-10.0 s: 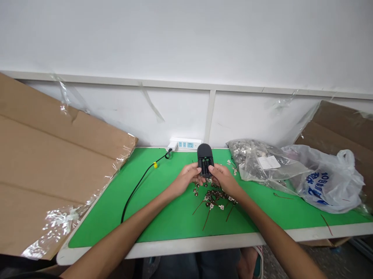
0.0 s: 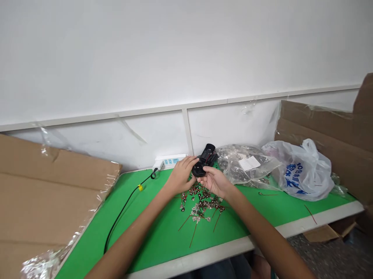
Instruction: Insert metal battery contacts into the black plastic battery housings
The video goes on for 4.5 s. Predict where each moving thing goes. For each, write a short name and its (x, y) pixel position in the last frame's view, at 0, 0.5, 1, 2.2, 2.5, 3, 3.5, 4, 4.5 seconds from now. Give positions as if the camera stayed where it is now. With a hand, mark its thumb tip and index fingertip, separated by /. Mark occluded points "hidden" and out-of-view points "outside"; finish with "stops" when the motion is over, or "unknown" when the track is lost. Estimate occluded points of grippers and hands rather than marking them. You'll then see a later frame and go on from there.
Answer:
black plastic battery housing: (199, 169) (173, 170) (175, 172) (170, 176) (173, 176) (171, 176) (170, 176) (181, 185) (183, 188)
metal battery contact with red wire: hidden hidden hidden hidden hidden hidden (182, 190) (190, 170) (183, 179)
left hand: (194, 175)/(200, 161) (174, 173)/(174, 168) (175, 172)/(176, 168) (168, 174)/(175, 170) (174, 175)/(177, 172) (173, 174)/(176, 172) (171, 174)/(174, 170) (181, 181)/(185, 177) (183, 181)/(188, 179)
right hand: (202, 168)/(198, 168) (201, 171)/(200, 173) (194, 185)/(190, 183) (186, 192)/(187, 193) (186, 192)/(186, 192) (183, 194)/(183, 192) (182, 190)/(182, 191) (190, 169)/(193, 169) (183, 178)/(186, 177)

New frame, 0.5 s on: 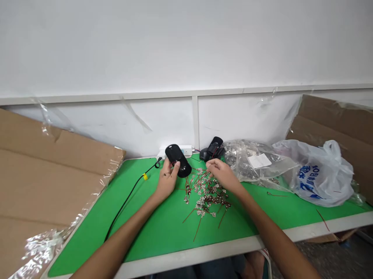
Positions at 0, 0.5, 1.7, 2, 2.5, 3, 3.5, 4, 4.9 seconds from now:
black plastic battery housing: (178, 160) (180, 162) (175, 167) (178, 167) (176, 166) (175, 166) (186, 177) (188, 180) (189, 180)
metal battery contact with red wire: hidden hidden hidden hidden hidden (186, 181) (196, 162) (189, 171) (190, 172)
left hand: (180, 163)/(179, 158) (181, 162)/(180, 159) (173, 164)/(180, 160) (179, 166)/(181, 163) (178, 165)/(180, 162) (176, 165)/(179, 161) (187, 173)/(190, 168) (189, 173)/(193, 171) (191, 175)/(194, 171)
right hand: (207, 164)/(206, 166) (199, 178)/(195, 175) (190, 184)/(191, 185) (190, 184)/(190, 184) (186, 186)/(187, 184) (186, 181)/(186, 183) (197, 162)/(200, 161) (189, 170)/(192, 169) (190, 171)/(191, 170)

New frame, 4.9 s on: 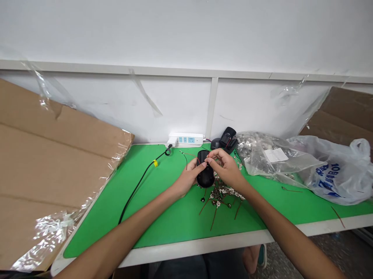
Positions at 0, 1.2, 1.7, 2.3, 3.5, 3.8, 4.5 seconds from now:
black plastic battery housing: (205, 169) (207, 158) (204, 164) (202, 165) (205, 164) stops
left hand: (208, 163)/(208, 159) (209, 168)/(207, 153) (212, 173)/(203, 156) (210, 171)/(204, 156) (207, 173)/(207, 151) (210, 174)/(205, 150) (210, 176)/(206, 156)

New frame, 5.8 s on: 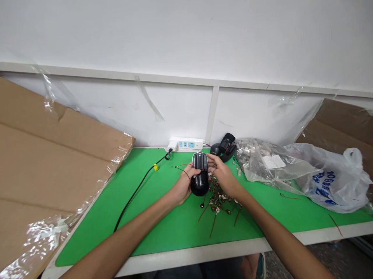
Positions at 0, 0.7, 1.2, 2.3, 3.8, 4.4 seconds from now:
black plastic battery housing: (200, 174) (204, 181) (203, 182) (201, 176) (199, 175) (211, 195)
left hand: (202, 172)/(203, 164) (206, 179)/(207, 165) (206, 181)/(207, 167) (202, 173)/(203, 168) (202, 170)/(201, 164) (215, 204)/(213, 184)
right hand: (211, 169)/(204, 155) (209, 179)/(204, 158) (208, 179)/(204, 168) (206, 172)/(207, 159) (208, 165)/(208, 160) (215, 162)/(208, 177)

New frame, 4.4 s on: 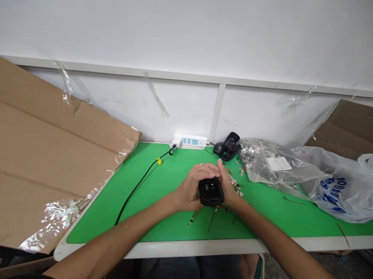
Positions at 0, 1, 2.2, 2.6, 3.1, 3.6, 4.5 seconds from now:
black plastic battery housing: (211, 191) (216, 185) (232, 165) (212, 169) (197, 150) (200, 154) (203, 151)
left hand: (214, 200)/(213, 180) (208, 186)/(217, 171) (206, 167)/(211, 160) (208, 164)/(211, 178) (202, 159)/(200, 155) (204, 163)/(199, 161) (210, 170)/(203, 157)
right hand: (217, 159)/(209, 174) (222, 160)/(210, 173) (246, 147)/(229, 153) (221, 158)/(218, 151) (218, 184)/(217, 185) (218, 192)/(215, 195) (206, 165)/(212, 165)

